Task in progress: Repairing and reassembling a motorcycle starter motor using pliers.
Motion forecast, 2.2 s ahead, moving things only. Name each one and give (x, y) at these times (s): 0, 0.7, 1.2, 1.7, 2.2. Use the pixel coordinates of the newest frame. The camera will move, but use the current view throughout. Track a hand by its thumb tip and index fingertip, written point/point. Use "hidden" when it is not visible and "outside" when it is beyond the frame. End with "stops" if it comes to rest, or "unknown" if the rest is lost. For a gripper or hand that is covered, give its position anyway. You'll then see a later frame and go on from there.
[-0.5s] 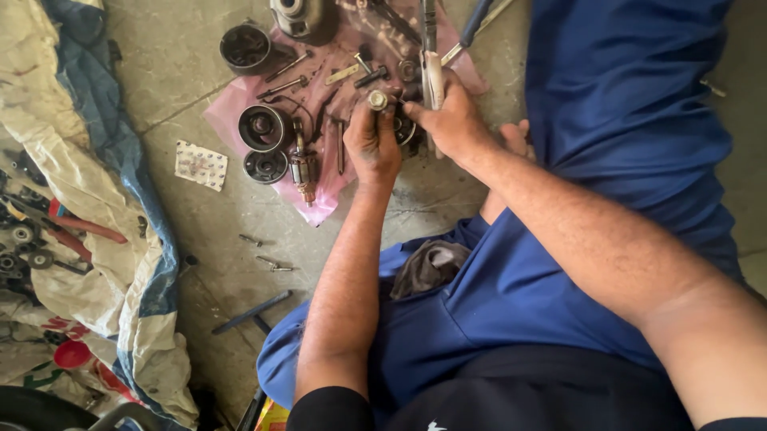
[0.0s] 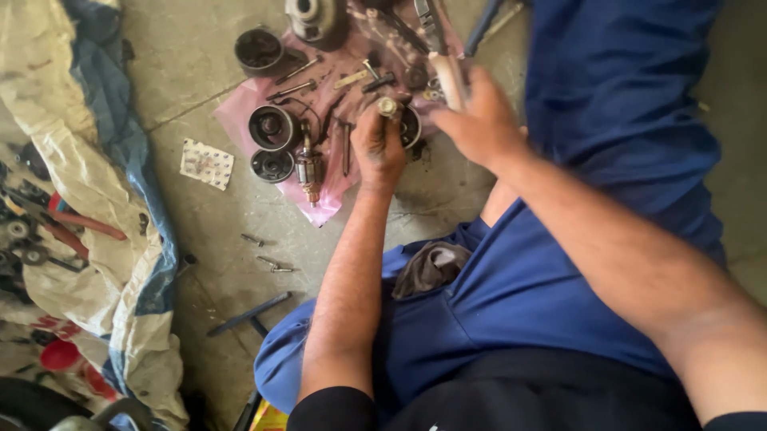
white-handled pliers: (441, 65) (456, 43) (476, 15) (449, 70) (473, 41)
small metal part with round silver end: (387, 108) (389, 96) (340, 85) (351, 53) (358, 70)
left hand: (393, 110)/(397, 100) (388, 108)/(386, 91) (364, 90)/(368, 79) (370, 78)/(371, 67) (375, 90)/(378, 79)
right hand: (433, 109)/(447, 65) (487, 129)/(478, 103) (473, 93)/outside (438, 116)/(439, 85) (459, 89)/(460, 57)

